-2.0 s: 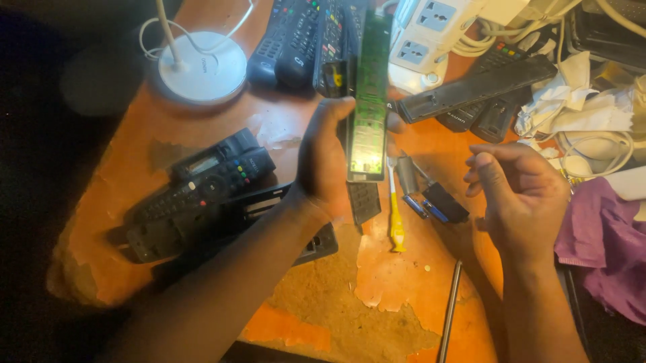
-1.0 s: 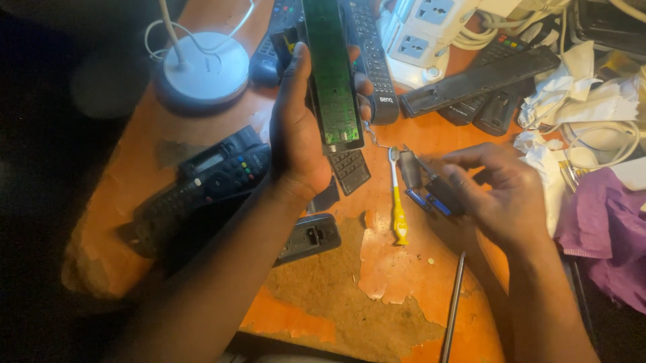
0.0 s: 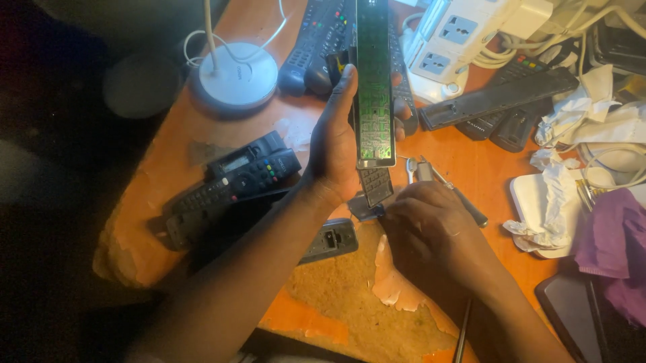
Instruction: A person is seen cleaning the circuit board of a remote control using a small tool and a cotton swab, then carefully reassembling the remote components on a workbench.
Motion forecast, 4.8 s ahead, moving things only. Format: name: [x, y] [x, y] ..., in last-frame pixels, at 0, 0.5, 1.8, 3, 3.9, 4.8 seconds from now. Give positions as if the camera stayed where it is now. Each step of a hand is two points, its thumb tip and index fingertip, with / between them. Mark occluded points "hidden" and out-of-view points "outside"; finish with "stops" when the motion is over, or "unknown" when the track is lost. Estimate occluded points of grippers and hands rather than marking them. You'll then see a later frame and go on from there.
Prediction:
remote body with green circuit board: [374, 81] [380, 84] [390, 99] [392, 117] [413, 146] [409, 141]
black remote front panel with buttons: [376, 182] [376, 182] [394, 196] [452, 137] [420, 143] [414, 139]
left hand: [350, 70]/[395, 73] [356, 73]/[408, 87] [367, 82]/[424, 104] [373, 92]/[417, 108] [400, 124]/[433, 145] [392, 118]/[433, 147]
right hand: [389, 215]/[386, 219] [370, 227]/[358, 226] [407, 221]/[416, 233] [466, 194]/[477, 204] [395, 232]/[417, 219] [394, 225]/[413, 212]

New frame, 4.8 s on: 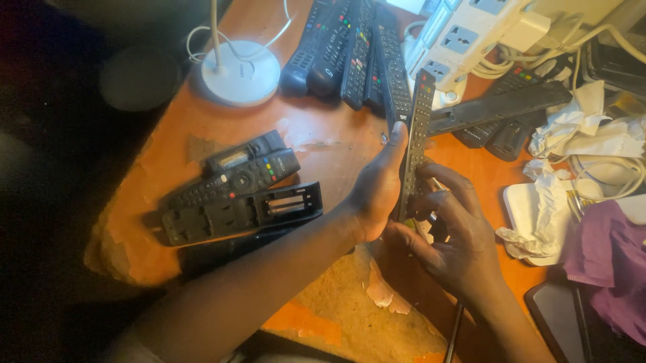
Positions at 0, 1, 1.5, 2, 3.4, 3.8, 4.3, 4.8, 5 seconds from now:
remote body with green circuit board: [411, 147] [430, 139] [425, 145] [435, 149] [457, 186] [478, 180] [499, 193] [515, 182] [505, 183]
black remote front panel with buttons: [418, 145] [431, 135] [426, 141] [436, 146] [459, 182] [480, 176] [500, 190] [517, 178] [507, 180]
left hand: [396, 124]/[434, 153] [432, 139]/[442, 141] [436, 142]/[438, 159] [436, 142]/[445, 171] [455, 163]/[444, 205] [456, 163]/[444, 209] [459, 177]/[428, 212] [454, 175]/[418, 213] [454, 178]/[416, 204]
right hand: [395, 229]/[413, 216] [418, 213]/[405, 225] [396, 213]/[413, 244] [407, 213]/[409, 241] [458, 190]/[440, 231] [486, 180]/[468, 226] [472, 194]/[456, 212] [503, 169]/[484, 195] [500, 166]/[477, 198]

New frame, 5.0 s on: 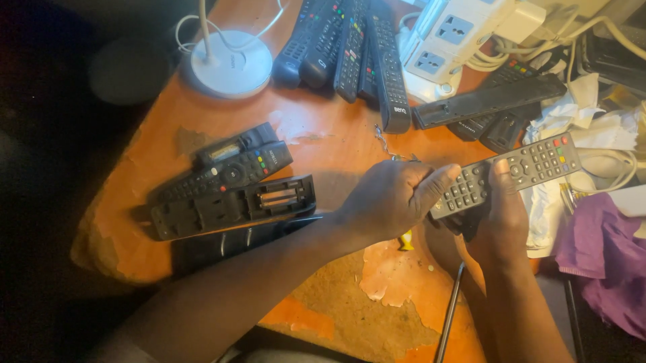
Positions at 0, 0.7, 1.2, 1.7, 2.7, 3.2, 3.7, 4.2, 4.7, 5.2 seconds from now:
remote body with green circuit board: [503, 177] [495, 171] [493, 161] [498, 165] [408, 185] [409, 201] [409, 203] [410, 211] [411, 204] [408, 204]
black remote front panel with buttons: [505, 174] [495, 166] [494, 157] [499, 157] hidden hidden hidden hidden hidden hidden
black battery cover: [466, 222] [438, 229] [436, 219] [468, 211] [462, 184] [472, 171] [456, 165] [441, 170] [441, 161] [439, 161]
left hand: [452, 172]/[413, 199] [451, 155]/[442, 203] [436, 146]/[446, 196] [433, 149]/[451, 191] [438, 166]/[437, 194] [449, 185]/[441, 190] [445, 183]/[445, 184] [448, 181]/[443, 191] [444, 172]/[435, 182] [440, 176]/[430, 183]
right hand: [498, 161]/[474, 194] [443, 194]/[433, 216] [439, 174]/[439, 217] [494, 167]/[467, 194] [469, 187]/[470, 166] [490, 168]/[488, 149] [471, 174]/[481, 155] [454, 172]/[463, 159] [458, 169]/[465, 155] [452, 176]/[464, 150]

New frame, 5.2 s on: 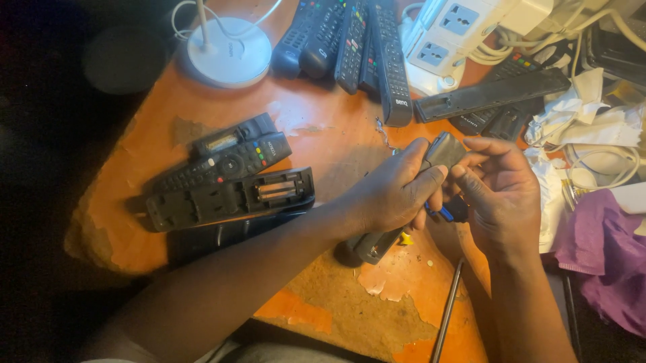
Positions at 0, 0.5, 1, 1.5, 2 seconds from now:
remote body with green circuit board: [410, 199] [413, 212] [414, 210] [418, 204] [414, 213]
black battery cover: [443, 155] [453, 177] [454, 172] [455, 176] [451, 179]
left hand: [444, 170]/[433, 178] [455, 196]/[467, 169] [450, 199]/[444, 195] [462, 185]/[472, 180] [457, 163]/[451, 200]
right hand: [455, 171]/[468, 145] [474, 165]/[439, 158] [454, 176]/[448, 163] [476, 163]/[462, 166] [471, 171]/[448, 207]

